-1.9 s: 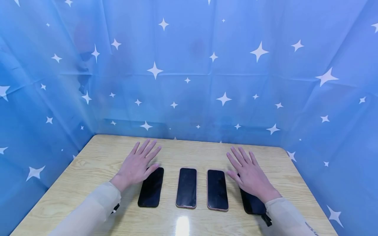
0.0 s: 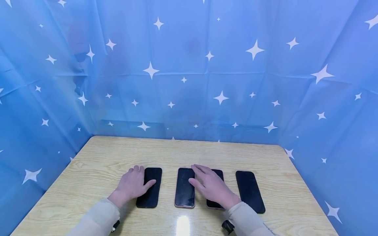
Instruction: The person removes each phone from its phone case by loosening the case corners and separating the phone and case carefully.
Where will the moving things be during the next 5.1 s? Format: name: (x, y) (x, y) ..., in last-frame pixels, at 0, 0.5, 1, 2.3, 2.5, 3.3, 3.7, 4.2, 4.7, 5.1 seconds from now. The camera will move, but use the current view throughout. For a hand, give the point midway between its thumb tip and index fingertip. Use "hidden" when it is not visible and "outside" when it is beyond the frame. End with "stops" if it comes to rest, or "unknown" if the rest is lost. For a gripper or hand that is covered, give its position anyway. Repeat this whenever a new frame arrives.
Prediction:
black-screen smartphone with teal edge: (150, 190) (150, 190) (150, 190) (172, 179) (177, 179) (190, 169) stops
black phone case: (150, 190) (150, 190) (150, 190) (172, 179) (177, 179) (190, 169) stops
left hand: (152, 175) (153, 176) (154, 177) (173, 169) (177, 169) (190, 175) (192, 178) stops
right hand: (196, 173) (190, 177) (186, 178) (192, 162) (193, 162) (203, 153) (203, 150) (204, 151) (210, 153) (210, 153)

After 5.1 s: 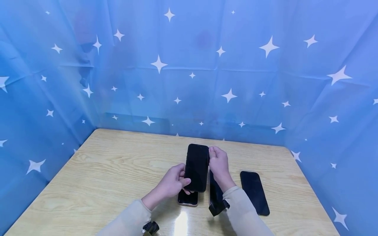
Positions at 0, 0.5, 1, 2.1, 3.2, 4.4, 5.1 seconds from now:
black-screen smartphone with teal edge: (197, 168) (193, 165) (189, 159) (185, 152) stops
black phone case: (197, 168) (193, 165) (189, 159) (185, 152) stops
left hand: (196, 178) (193, 174) (189, 169) (187, 162) (189, 160) (187, 161) (186, 160)
right hand: (217, 153) (209, 148) (203, 155) (199, 164) (201, 163) (201, 165) (196, 167)

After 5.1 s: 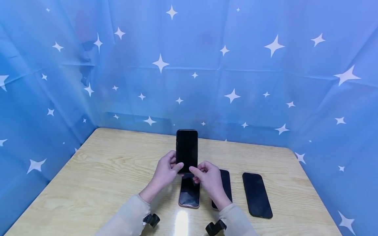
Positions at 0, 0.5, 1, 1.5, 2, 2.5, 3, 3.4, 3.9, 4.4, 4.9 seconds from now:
black phone case: (187, 152) (177, 151) (176, 151) (176, 151) (176, 151) (175, 151) (169, 157) (165, 161) (163, 166) (162, 173) (160, 176)
left hand: (188, 161) (187, 162) (184, 162) (184, 162) (185, 163) (179, 162) (168, 166) (164, 171) (161, 176) (160, 182) (159, 185)
right hand: (198, 169) (198, 170) (195, 171) (196, 173) (196, 173) (198, 170) (200, 165) (200, 162) (199, 158) (196, 157) (194, 157)

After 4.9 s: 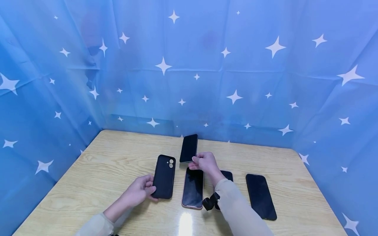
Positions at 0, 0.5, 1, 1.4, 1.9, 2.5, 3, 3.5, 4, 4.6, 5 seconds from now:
black phone case: (164, 177) (163, 177) (162, 177) (162, 177) (162, 176) (163, 179) (166, 182) (167, 183) stops
left hand: (163, 186) (162, 186) (161, 186) (161, 186) (161, 186) (162, 187) (162, 189) (160, 192) (171, 187) (192, 188) (198, 190)
right hand: (197, 158) (195, 159) (194, 159) (193, 160) (195, 162) (200, 157) (203, 158) (208, 159) (213, 160) (215, 162) (217, 165)

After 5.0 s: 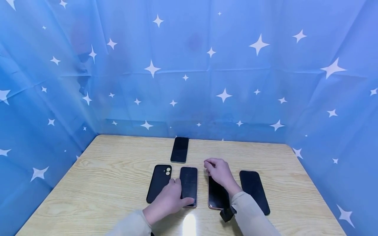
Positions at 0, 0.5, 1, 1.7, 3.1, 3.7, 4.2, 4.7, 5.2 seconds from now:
black-screen smartphone: (188, 186) (188, 186) (190, 185) (190, 179) (193, 173) (196, 174) (196, 173) (191, 167) (184, 159)
pink phone case: (188, 187) (188, 187) (190, 185) (190, 179) (193, 173) (196, 174) (196, 174) (191, 167) (184, 160)
left hand: (190, 189) (192, 190) (193, 193) (190, 182) (192, 182) (197, 181) (196, 181) (191, 174) (184, 168)
right hand: (209, 163) (210, 166) (212, 164) (212, 161) (205, 154) (209, 155) (210, 156) (205, 154) (197, 165)

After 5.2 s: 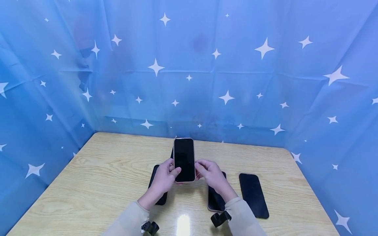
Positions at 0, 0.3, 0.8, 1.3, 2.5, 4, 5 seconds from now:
black-screen smartphone: (184, 160) (182, 156) (184, 155) (185, 155) (186, 157) (189, 157) (196, 155)
right hand: (198, 166) (196, 170) (198, 169) (198, 167) (201, 172) (200, 173) (209, 169)

